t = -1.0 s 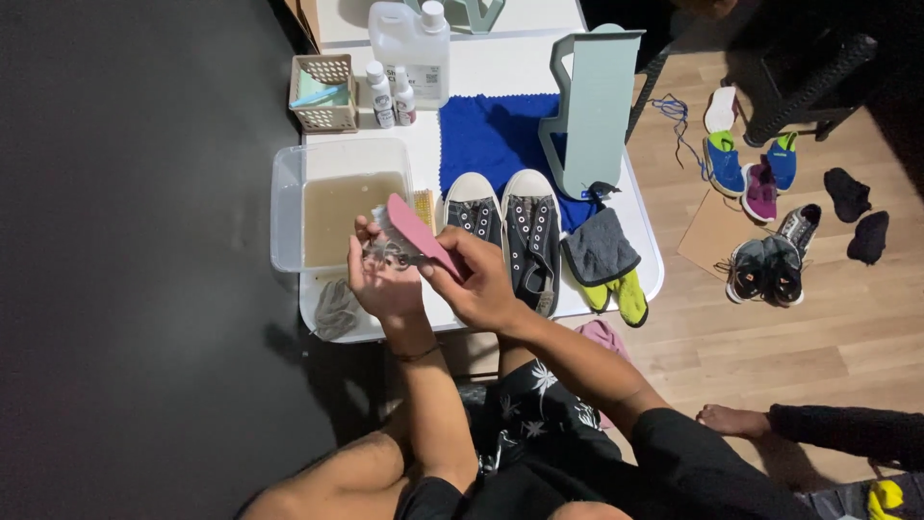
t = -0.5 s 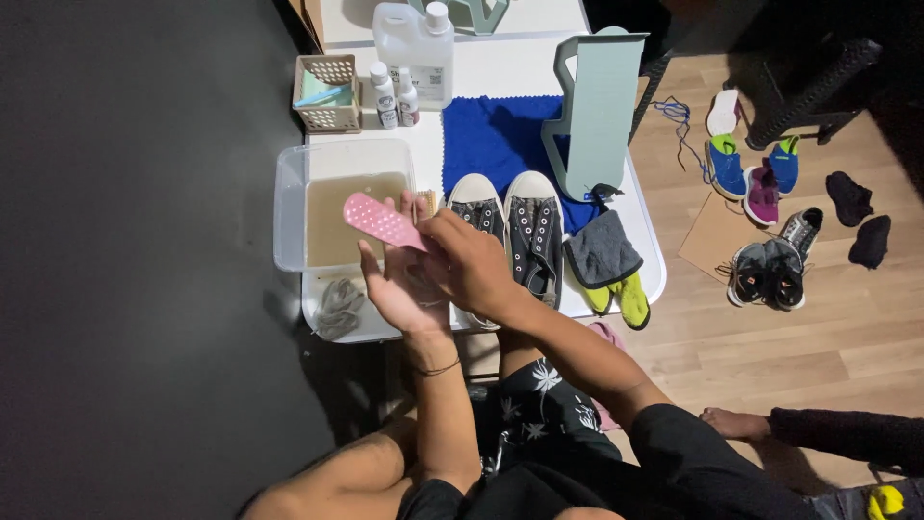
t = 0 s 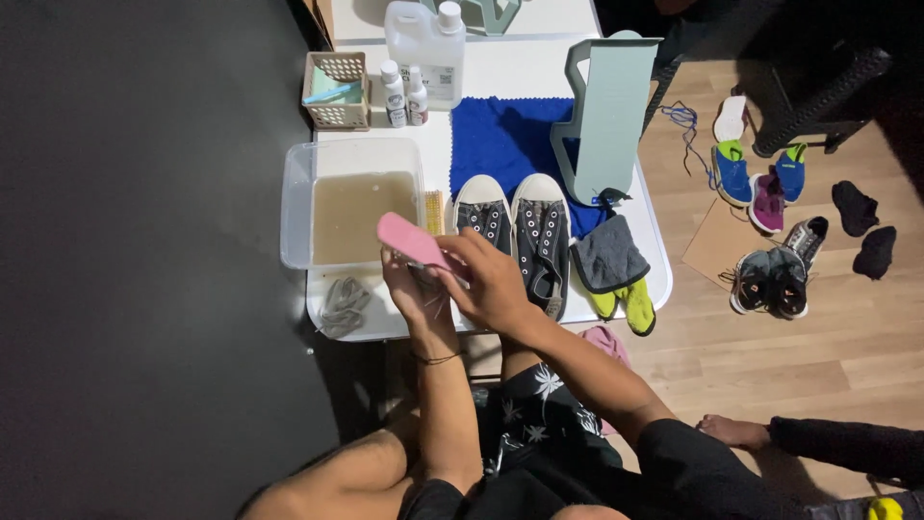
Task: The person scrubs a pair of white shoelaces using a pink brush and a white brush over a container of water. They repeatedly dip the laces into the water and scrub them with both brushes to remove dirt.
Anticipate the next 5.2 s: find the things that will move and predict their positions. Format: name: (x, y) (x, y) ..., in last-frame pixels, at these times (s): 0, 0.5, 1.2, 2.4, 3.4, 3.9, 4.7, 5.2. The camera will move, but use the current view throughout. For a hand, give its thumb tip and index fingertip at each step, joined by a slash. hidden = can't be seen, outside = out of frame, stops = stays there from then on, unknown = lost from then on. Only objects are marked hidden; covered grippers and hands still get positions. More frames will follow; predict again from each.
pink scrub brush: (416, 243) (415, 278) (395, 255) (395, 256) (399, 273) (395, 269) (399, 228) (393, 269)
wet white shoelace bundle: (420, 277) (408, 286) hidden (416, 241) (384, 255) (386, 252) (403, 258) (400, 251)
left hand: (392, 246)/(400, 235) (355, 247)/(383, 263) (366, 255)/(387, 246) (375, 250)/(392, 237) (351, 249)/(359, 219) (355, 256)/(347, 224) (371, 239)/(374, 198) (353, 244)/(364, 201)
right hand: (433, 271)/(428, 244) (439, 299)/(435, 282) (416, 278)/(408, 250) (422, 279)/(421, 258) (433, 294)/(412, 275) (433, 292)/(410, 276) (431, 268)/(410, 238) (431, 298)/(409, 276)

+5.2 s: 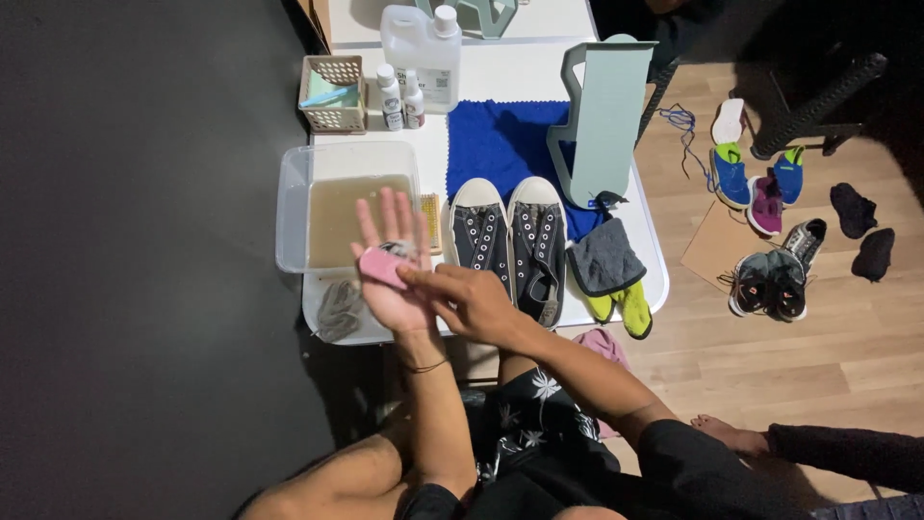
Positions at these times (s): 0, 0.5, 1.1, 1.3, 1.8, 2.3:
pink scrub brush: (390, 270) (389, 281) (397, 262) (412, 236) (401, 251) (401, 263)
wet white shoelace bundle: (397, 251) (391, 256) (417, 250) (407, 259) (427, 249) (426, 255)
left hand: (350, 245)/(361, 201) (346, 244)/(358, 199) (374, 238)/(395, 196) (364, 245)/(399, 202) (386, 240)/(405, 200) (368, 249)/(385, 206)
right hand: (429, 299)/(406, 276) (431, 310)/(405, 286) (437, 296)/(415, 271) (445, 272)/(429, 247) (438, 294)/(425, 269) (443, 298)/(419, 272)

